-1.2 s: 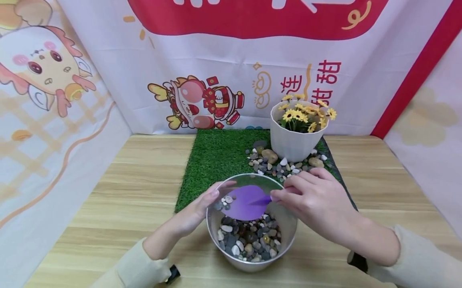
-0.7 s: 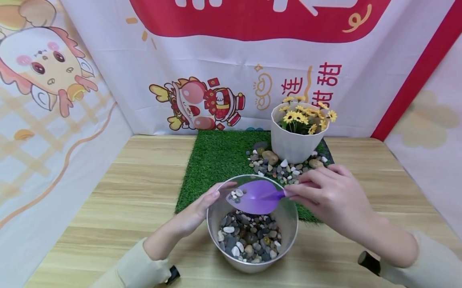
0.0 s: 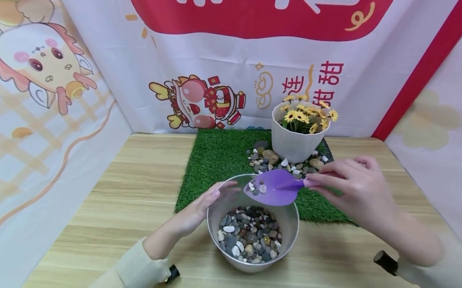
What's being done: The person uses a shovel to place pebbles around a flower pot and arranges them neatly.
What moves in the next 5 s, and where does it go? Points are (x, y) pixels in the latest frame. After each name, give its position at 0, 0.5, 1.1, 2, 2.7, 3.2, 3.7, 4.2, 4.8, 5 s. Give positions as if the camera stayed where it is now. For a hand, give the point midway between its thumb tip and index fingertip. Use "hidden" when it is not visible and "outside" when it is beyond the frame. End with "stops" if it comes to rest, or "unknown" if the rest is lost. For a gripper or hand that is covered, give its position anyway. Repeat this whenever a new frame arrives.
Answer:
purple shovel: (279, 187) (263, 197) (257, 211) (269, 237) (259, 238) (253, 232) (257, 226) (270, 207) (289, 179) (299, 170)
heaped scoop of pebbles: hidden hidden hidden hidden (241, 250) (232, 241) (233, 235) (248, 211) (267, 179) (277, 168)
right hand: (305, 185) (280, 181) (270, 201) (278, 219) (268, 222) (265, 216) (273, 211) (295, 195) (315, 172) (326, 166)

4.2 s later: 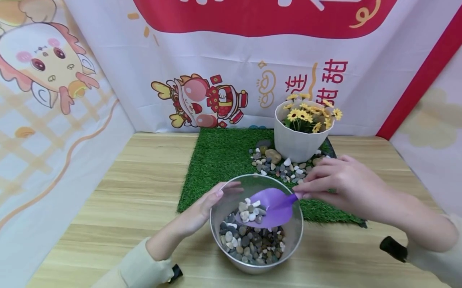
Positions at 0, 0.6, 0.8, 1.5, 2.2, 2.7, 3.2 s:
purple shovel: (273, 207) (292, 179) (302, 170) (337, 175) (351, 176) (355, 171) (356, 163)
heaped scoop of pebbles: (250, 211) (270, 179) (280, 168) (318, 174) (332, 176) (328, 178) (328, 178)
right hand: (298, 196) (319, 172) (330, 166) (358, 174) (367, 174) (374, 169) (379, 164)

